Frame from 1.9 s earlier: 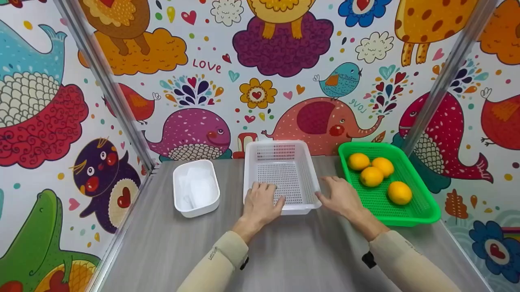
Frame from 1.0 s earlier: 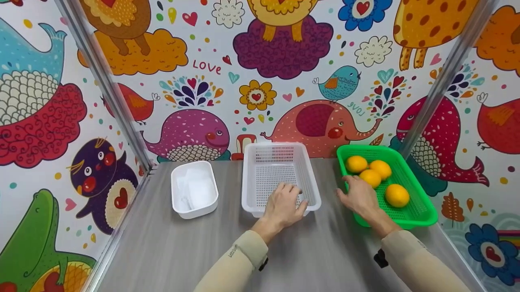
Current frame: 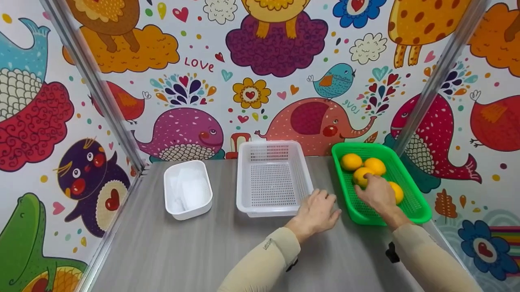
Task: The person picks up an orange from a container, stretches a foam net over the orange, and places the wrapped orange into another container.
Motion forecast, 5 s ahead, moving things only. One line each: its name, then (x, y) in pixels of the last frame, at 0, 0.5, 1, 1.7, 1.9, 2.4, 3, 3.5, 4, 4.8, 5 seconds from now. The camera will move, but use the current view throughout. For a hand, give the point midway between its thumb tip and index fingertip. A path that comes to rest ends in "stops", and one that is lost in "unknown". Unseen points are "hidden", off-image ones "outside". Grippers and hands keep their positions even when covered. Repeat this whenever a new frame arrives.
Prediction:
orange: (396, 193) (396, 193) (389, 188) (388, 192) (386, 191) (386, 191) (383, 181) (378, 179) (362, 174) (314, 188) (303, 195)
left hand: (336, 210) (351, 219) (358, 216) (364, 218) (362, 218) (360, 216) (355, 217) (345, 209) (318, 195) (300, 195) (297, 199)
right hand: (360, 185) (378, 185) (387, 185) (387, 189) (383, 195) (383, 200) (384, 189) (380, 182) (358, 175) (310, 189) (299, 197)

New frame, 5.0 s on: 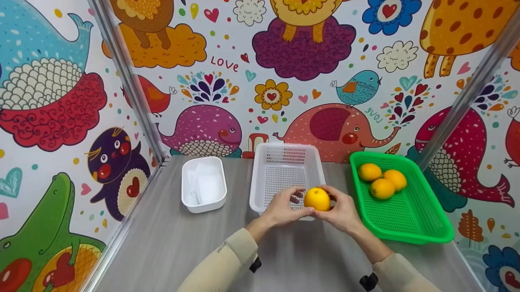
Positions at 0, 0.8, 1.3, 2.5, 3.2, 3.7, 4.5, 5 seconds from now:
orange: (317, 200) (289, 222) (285, 235) (283, 243) stops
left hand: (310, 204) (289, 225) (285, 239) (280, 246) (266, 228) (239, 204) (208, 184) (202, 179)
right hand: (313, 202) (285, 225) (280, 239) (279, 248) stops

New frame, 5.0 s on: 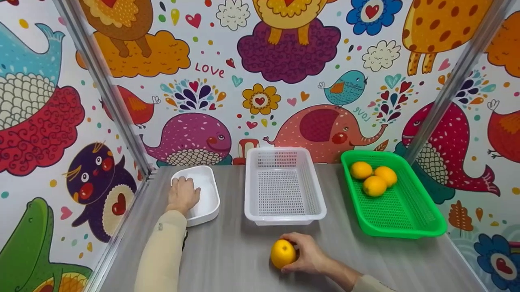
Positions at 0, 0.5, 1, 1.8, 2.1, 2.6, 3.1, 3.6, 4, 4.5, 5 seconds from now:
white foam net sleeve: hidden hidden hidden (204, 191) (204, 191) (204, 185) (211, 182) (227, 189) (246, 196) (261, 208) (270, 215)
left hand: (193, 191) (196, 192) (194, 193) (196, 192) (196, 185) (197, 179) (194, 181) (209, 191) (230, 203) (245, 216) (256, 223)
right hand: (279, 258) (280, 257) (280, 259) (279, 259) (279, 260) (280, 260) (281, 251) (278, 235) (274, 226) (277, 221) (283, 220)

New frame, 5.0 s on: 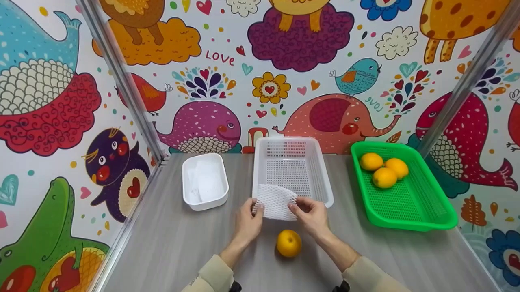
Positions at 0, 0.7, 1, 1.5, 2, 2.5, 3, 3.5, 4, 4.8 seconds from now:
white foam net sleeve: (276, 202) (282, 206) (282, 205) (282, 205) (286, 206) (289, 206) (288, 213) (288, 225) (289, 231) (288, 235)
left hand: (263, 209) (264, 212) (268, 212) (284, 209) (289, 210) (282, 202) (280, 209) (279, 222) (279, 228) unknown
right hand: (289, 207) (296, 202) (294, 202) (291, 201) (291, 204) (293, 205) (297, 209) (298, 218) (299, 225) (298, 237)

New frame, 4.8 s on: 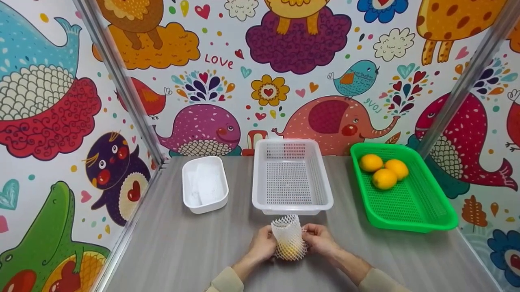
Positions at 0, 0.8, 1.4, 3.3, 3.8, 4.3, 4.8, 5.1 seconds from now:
orange: (289, 247) (290, 245) (290, 235) (280, 220) (281, 218) (279, 217) (285, 216) (288, 216)
white foam net sleeve: (288, 238) (289, 237) (287, 227) (279, 220) (281, 217) (279, 217) (285, 216) (288, 216)
right hand: (298, 239) (298, 236) (299, 228) (288, 222) (286, 224) (287, 222) (286, 217) (290, 216)

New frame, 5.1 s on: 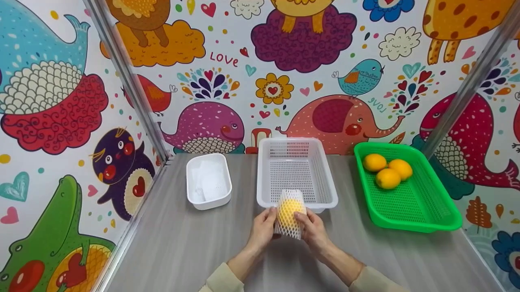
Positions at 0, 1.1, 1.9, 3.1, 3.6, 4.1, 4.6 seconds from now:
orange: (290, 213) (286, 213) (282, 197) (283, 173) (285, 170) (286, 160) (287, 170)
white foam net sleeve: (290, 213) (287, 211) (283, 196) (285, 172) (287, 168) (289, 159) (289, 168)
left hand: (278, 212) (289, 216) (285, 201) (284, 181) (286, 178) (287, 171) (287, 178)
right hand: (293, 213) (289, 213) (293, 208) (304, 212) stops

